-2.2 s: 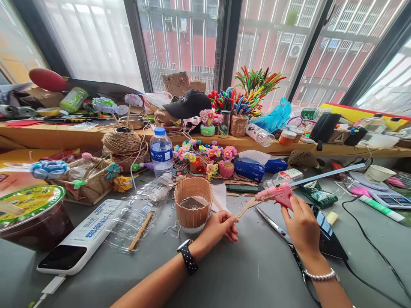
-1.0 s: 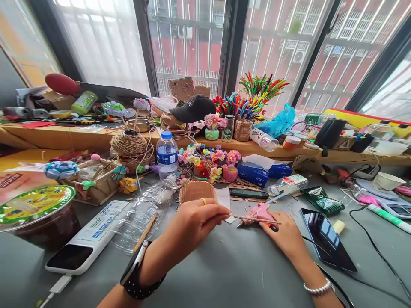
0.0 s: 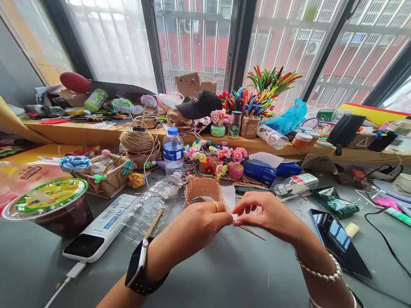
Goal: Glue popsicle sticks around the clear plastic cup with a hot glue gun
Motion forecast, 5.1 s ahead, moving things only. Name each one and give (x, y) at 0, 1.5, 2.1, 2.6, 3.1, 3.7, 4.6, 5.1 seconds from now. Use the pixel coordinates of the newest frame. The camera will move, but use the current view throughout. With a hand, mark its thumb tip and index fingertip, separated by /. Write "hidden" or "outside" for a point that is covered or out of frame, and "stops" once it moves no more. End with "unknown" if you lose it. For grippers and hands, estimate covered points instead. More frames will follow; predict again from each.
pink hot glue gun: (257, 211) (257, 211) (257, 211) (257, 211) (257, 211) (257, 211) (268, 205) (281, 170)
wooden popsicle stick: (249, 230) (241, 229) (248, 199) (251, 196) (254, 197) (249, 189) (218, 187) (221, 191)
left hand: (226, 223)/(235, 226) (225, 222)/(232, 224) (248, 222)/(237, 198) (244, 215)/(241, 214) (246, 217)/(243, 218) (234, 205)/(234, 200) (204, 195)/(205, 199) (207, 202)/(208, 207)
right hand: (233, 223)/(234, 220) (232, 225)/(233, 228) (257, 186)/(257, 188) (263, 181)/(263, 185) (268, 181)/(267, 182) (271, 179)/(265, 175) (273, 211)/(279, 215) (278, 182)/(288, 184)

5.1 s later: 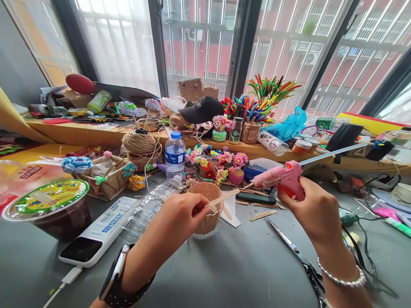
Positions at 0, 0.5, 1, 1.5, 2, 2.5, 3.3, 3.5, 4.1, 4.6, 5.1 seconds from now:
pink hot glue gun: (283, 177) (278, 178) (278, 178) (279, 178) (279, 177) (278, 178) (265, 200) (261, 204) (264, 209) (270, 216) (270, 216)
wooden popsicle stick: (223, 197) (224, 200) (223, 201) (223, 200) (222, 200) (222, 201) (229, 195) (231, 194) (229, 186) (247, 195) (274, 211)
left hand: (210, 207)/(210, 212) (210, 209)/(210, 216) (210, 211)/(209, 217) (209, 210)/(209, 217) (208, 210)/(209, 216) (208, 210)/(210, 214) (211, 208)/(212, 207) (213, 207)/(213, 206) (212, 200)/(212, 196) (226, 207)/(226, 205) (253, 231)/(258, 240)
right hand: (279, 189)/(290, 191) (281, 188)/(286, 188) (278, 189)/(286, 187) (278, 188)/(285, 185) (280, 188)/(286, 178) (281, 188)/(284, 179) (265, 204)/(269, 208) (262, 209)/(265, 213) unknown

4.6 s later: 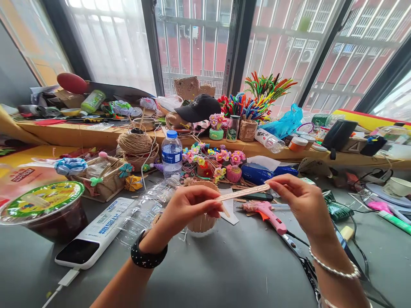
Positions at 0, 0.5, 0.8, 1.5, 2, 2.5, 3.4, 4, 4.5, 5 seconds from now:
plastic cup covered with popsicle sticks: (202, 210) (202, 210) (202, 210) (202, 210) (202, 210) (202, 202) (209, 228) (211, 221) stops
wooden popsicle stick: (243, 192) (268, 207) (262, 198) (261, 200) (265, 199) (265, 195) (263, 200) (250, 215) (232, 216) (229, 217)
left hand: (222, 204)/(222, 203) (249, 228)/(254, 236) (247, 218)/(250, 222) (245, 216)/(247, 218) (246, 218)/(243, 207) (218, 217)/(211, 218) (222, 213)/(210, 223) (220, 196)/(215, 199) (217, 192)/(215, 197) (218, 193)/(216, 197)
right hand: (270, 184)/(266, 184) (293, 187)/(297, 185) (295, 189)/(293, 185) (280, 189)/(279, 183) (287, 188)/(287, 183) (284, 186)/(282, 181) (278, 189)/(277, 185) (255, 195)/(256, 200) (229, 194)/(233, 200) (225, 194)/(231, 200)

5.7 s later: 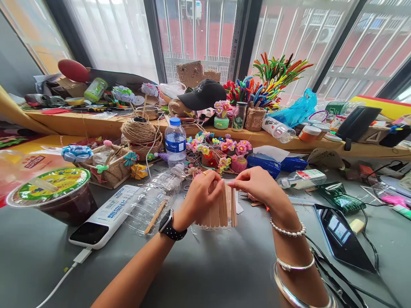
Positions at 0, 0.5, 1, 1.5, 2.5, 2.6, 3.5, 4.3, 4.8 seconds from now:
wooden popsicle stick: (233, 206) (232, 205) (229, 201) (228, 200) (227, 201) stops
left hand: (223, 182)/(220, 186) (222, 181)/(219, 185) (217, 178)/(215, 183) (215, 176)/(214, 181) (214, 177)/(213, 182) (214, 177)/(213, 182) (215, 178)/(213, 183) stops
right hand: (228, 182)/(233, 190) (227, 182)/(232, 189) (224, 179)/(228, 183) (222, 175)/(227, 177) (221, 227)/(230, 171) (221, 227)/(228, 172) (223, 228)/(224, 176) (225, 228)/(225, 177) unknown

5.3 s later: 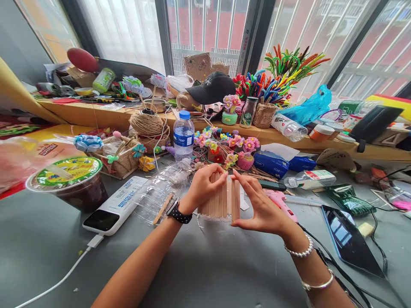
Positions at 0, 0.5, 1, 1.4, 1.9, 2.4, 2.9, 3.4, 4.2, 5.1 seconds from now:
plastic cup covered with popsicle sticks: (218, 200) (218, 200) (218, 200) (219, 200) (224, 204) (226, 200) (215, 186) (189, 181) (232, 211) (230, 208)
wooden popsicle stick: (236, 199) (236, 199) (236, 199) (236, 198) (240, 206) (238, 213) (228, 204) (215, 194) (250, 210) (245, 197)
wooden popsicle stick: hidden hidden hidden hidden hidden hidden (238, 198) (233, 192) (264, 162) (244, 207)
left hand: (226, 174)/(223, 179) (227, 175)/(224, 179) (227, 175)/(225, 180) (228, 175)/(225, 179) (232, 182)/(229, 186) (231, 215)/(228, 213) (215, 209)/(214, 216) (204, 205)/(193, 211) (235, 205)/(222, 208) (239, 190)/(224, 197)
right hand: (233, 223)/(235, 174) (233, 227)/(236, 172) (231, 223)/(235, 172) (231, 224)/(234, 174) (236, 210)/(235, 185) (233, 216)/(235, 214) (258, 183)/(260, 190) (241, 199)/(238, 202) (266, 178)/(263, 183) (242, 216)/(252, 225)

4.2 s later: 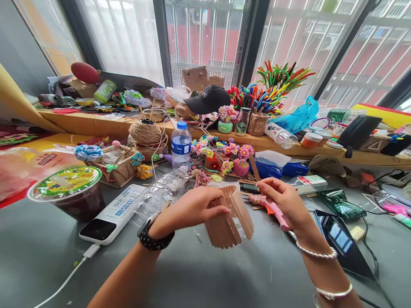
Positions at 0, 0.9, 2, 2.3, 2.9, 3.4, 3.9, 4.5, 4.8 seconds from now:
wooden popsicle stick: (243, 216) (239, 203) (244, 214) (245, 214) (245, 215) stops
wooden popsicle stick: (255, 169) (237, 212) (236, 216) (237, 216) (238, 217) stops
left hand: (229, 211)/(217, 214) (233, 197)/(219, 204) (236, 202)/(236, 197) (236, 201)/(239, 198) (239, 208)/(238, 203) (238, 207)/(238, 201) (238, 206)/(235, 204) stops
right hand: (258, 184)/(257, 189) (236, 222)/(246, 231) (235, 236)/(226, 190) (238, 235)/(228, 190) (238, 233)/(229, 191) (241, 245)/(230, 190) (241, 244)/(230, 193) stops

